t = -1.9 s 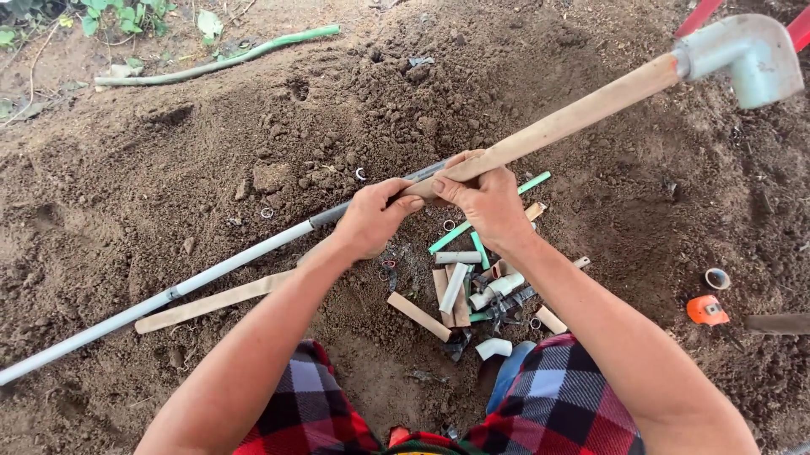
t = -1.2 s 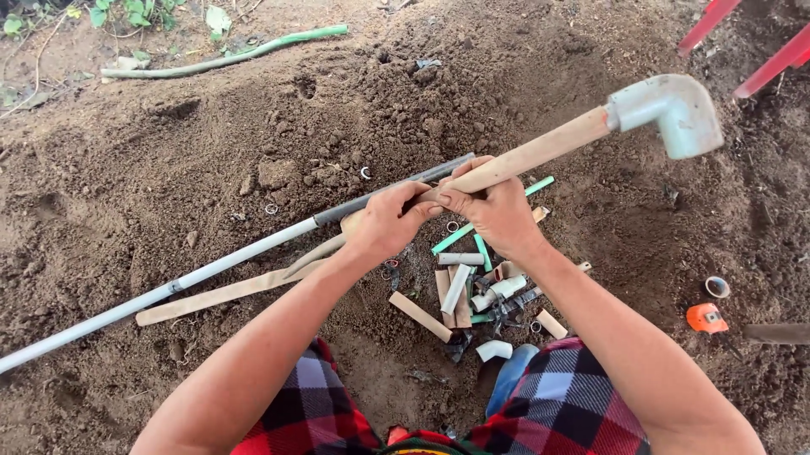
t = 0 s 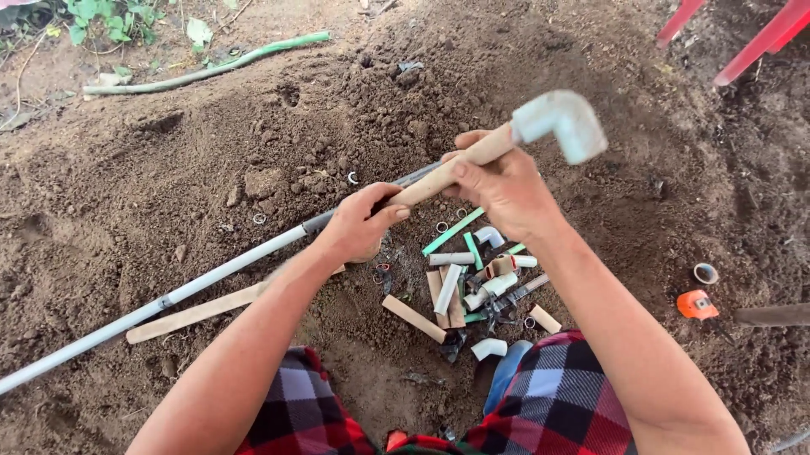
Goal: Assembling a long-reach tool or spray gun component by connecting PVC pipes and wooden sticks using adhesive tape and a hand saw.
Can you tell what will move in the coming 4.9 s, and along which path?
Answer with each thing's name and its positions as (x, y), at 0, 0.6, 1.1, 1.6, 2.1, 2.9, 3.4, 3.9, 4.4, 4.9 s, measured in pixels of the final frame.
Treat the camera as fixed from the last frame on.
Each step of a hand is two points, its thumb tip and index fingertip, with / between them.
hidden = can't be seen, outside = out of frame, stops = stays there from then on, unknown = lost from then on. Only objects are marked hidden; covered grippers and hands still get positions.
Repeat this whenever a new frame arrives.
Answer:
tan hose with grey PVC elbow: (411, 195) (381, 203) (389, 213) (401, 235) (425, 167) (445, 190) (446, 181) (468, 175) (480, 163) (497, 153)
left hand: (405, 208)/(404, 192) (410, 199)/(402, 188) (417, 218)/(401, 203) (425, 218)/(397, 241) (422, 182)/(417, 194) (443, 226)/(430, 196) (436, 209)/(434, 197) (433, 213)/(427, 195) (423, 217)/(427, 205) (432, 211)/(428, 199)
right hand: (448, 170)/(455, 143) (459, 198)/(463, 199) (520, 141)/(506, 182) (510, 161)/(503, 187) (445, 171)/(460, 157) (430, 212)/(430, 196) (429, 188)/(441, 180) (440, 195)/(452, 177) (444, 176)/(455, 170) (435, 193)/(452, 175)

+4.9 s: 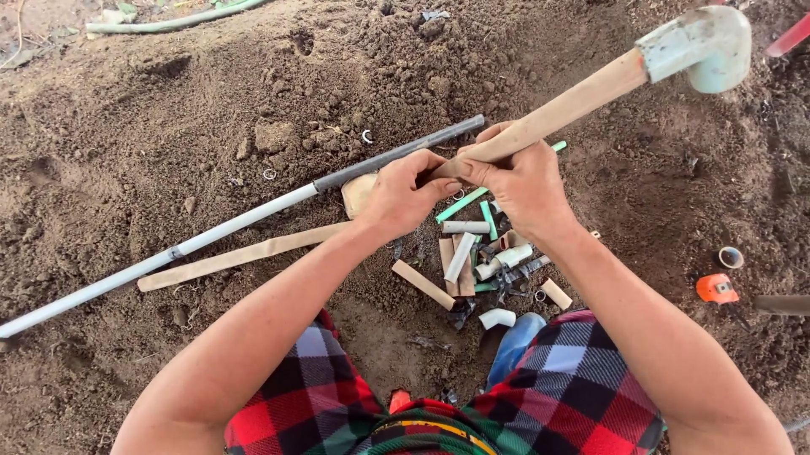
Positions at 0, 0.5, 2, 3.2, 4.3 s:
tan hose with grey PVC elbow: (532, 126) (535, 129) (571, 156) (566, 151) (507, 158)
left hand: (454, 186)/(451, 172) (440, 194)/(437, 176) (367, 214)/(350, 214) (367, 213)/(351, 211) (428, 219)/(409, 166)
right hand: (460, 167)/(480, 148) (475, 154)/(489, 136) (652, 131)/(650, 124) (656, 124)/(656, 116) (511, 145)/(526, 135)

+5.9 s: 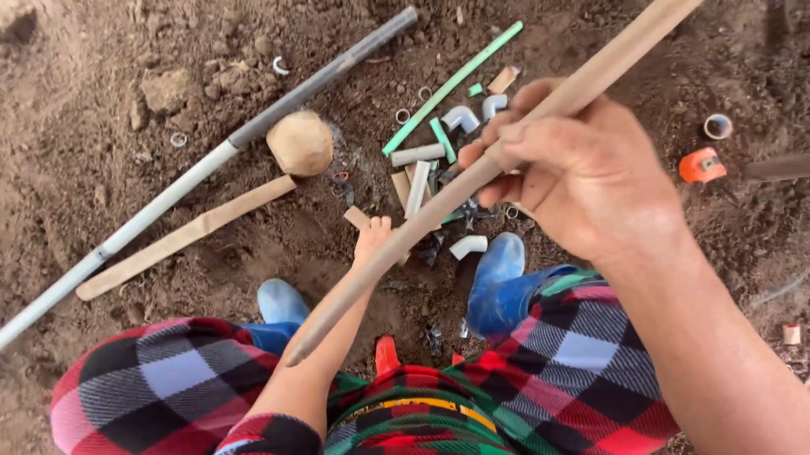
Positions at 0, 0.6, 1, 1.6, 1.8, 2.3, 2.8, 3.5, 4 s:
tan hose with grey PVC elbow: (557, 107) (523, 170) (543, 155) (591, 118) (606, 104) (632, 95) (629, 96) (637, 101) (633, 102)
long flat tan hose piece: (192, 231) (192, 231) (197, 227) (130, 242) (203, 213) (207, 233) (218, 232) (189, 221) (222, 240)
short tan hose offcut: (376, 235) (369, 253) stops
left hand: (398, 242)/(388, 235) (268, 209)/(259, 196) (240, 201)/(236, 194) (242, 196)/(230, 180) (248, 218)/(250, 177) (272, 241)/(279, 188) (284, 249)/(284, 195) (287, 246)/(264, 185) (276, 271)/(281, 223)
right hand: (519, 140)/(520, 102) (568, 124)/(558, 106) unknown

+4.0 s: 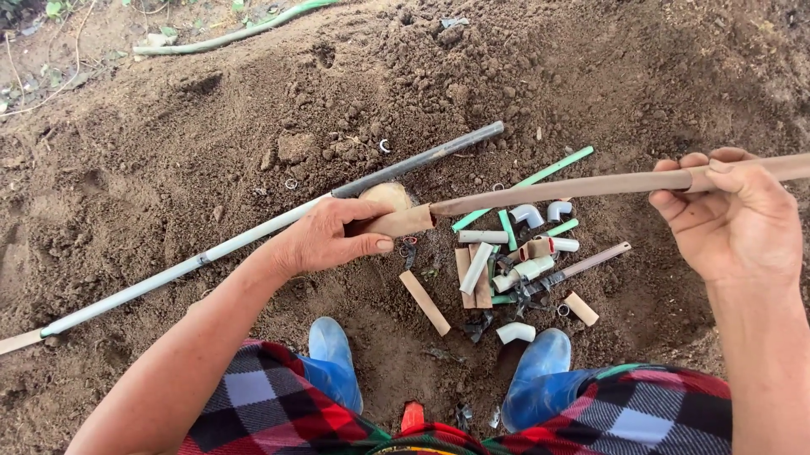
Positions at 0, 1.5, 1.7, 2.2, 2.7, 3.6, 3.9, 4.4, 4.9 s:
tan hose with grey PVC elbow: (683, 179) (664, 169) (665, 175) (649, 166) (628, 155) (625, 142) (627, 143) (654, 155) (644, 164)
long flat tan hose piece: (323, 249) (351, 245) (325, 255) (332, 254) (343, 269) (302, 230) (291, 245) (329, 244) (330, 246)
left hand: (390, 251)/(397, 223) (430, 243)/(428, 217) (424, 244)/(420, 220) (437, 243)/(425, 216) (438, 236)/(443, 229) (411, 209)/(415, 177) (407, 210)/(415, 204) (440, 249)/(418, 221) (433, 231)/(417, 224)
right hand: (722, 171)/(726, 154) (708, 126)/(681, 135) (673, 152)/(668, 149) (626, 155)/(612, 158) (593, 185)/(586, 143) (605, 143)/(614, 123) (661, 136)/(659, 131) (634, 145)/(623, 149) (633, 151)/(621, 154)

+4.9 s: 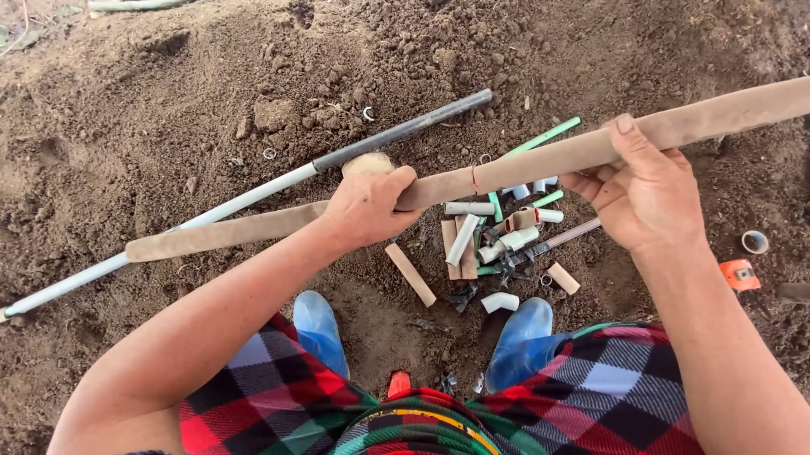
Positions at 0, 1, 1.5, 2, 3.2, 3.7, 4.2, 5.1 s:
tan hose with grey PVC elbow: (633, 136) (626, 133) (734, 102) (682, 77) (520, 108) (569, 121) (543, 133) (486, 170)
long flat tan hose piece: (301, 219) (311, 243) (336, 196) (330, 262) (284, 214) (291, 214) (281, 241) (315, 230)
black rubber strip: (510, 264) (510, 264) (510, 264) (510, 264) (510, 264) (519, 268) (530, 233) (473, 227)
left hand: (415, 204)/(398, 196) (469, 216)/(458, 179) unknown
right hand: (624, 122)/(610, 126) (504, 183)/(506, 169) (522, 156)/(524, 153) (501, 178)/(501, 177) (537, 214)/(546, 196) (509, 273)/(527, 269) (540, 247)/(541, 247) (482, 223)/(476, 225)

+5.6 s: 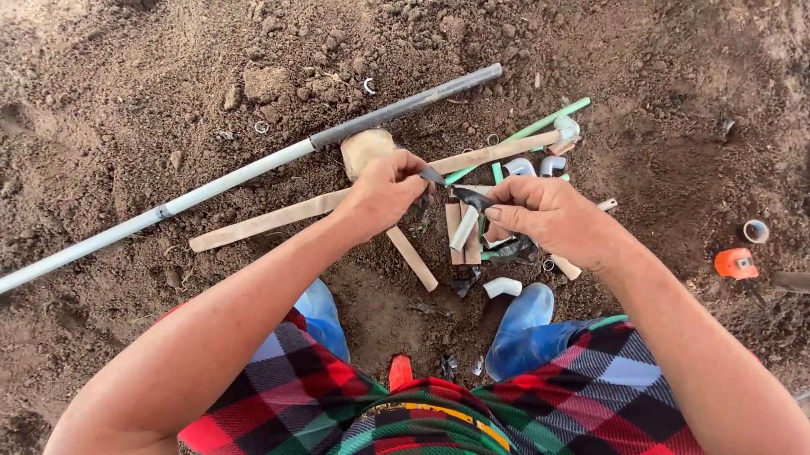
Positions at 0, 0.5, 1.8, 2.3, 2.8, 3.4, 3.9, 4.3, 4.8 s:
black rubber strip: (458, 192) (473, 198) (461, 174) (458, 171) (458, 188) (517, 263) (531, 270) hidden hidden
hacksaw blade with wrapped handle: (602, 206) (602, 206) (602, 206) (602, 206) (602, 206) (602, 206) (602, 206) (550, 198) (580, 189)
left hand: (421, 184)/(430, 179) (416, 200)/(421, 203) (369, 161)/(365, 161) (364, 156)/(361, 156) (365, 175)/(358, 177) (362, 180)/(360, 157) (407, 286)/(407, 246) (405, 296)/(399, 259) (411, 287)/(404, 257)
right hand: (490, 214)/(483, 216) (528, 199)/(517, 201) (554, 190)/(544, 180) (555, 189)/(544, 184) (553, 200)/(542, 193) (568, 268)/(571, 266) (535, 234)/(533, 232) (508, 234)/(511, 234) (544, 198)/(548, 201)

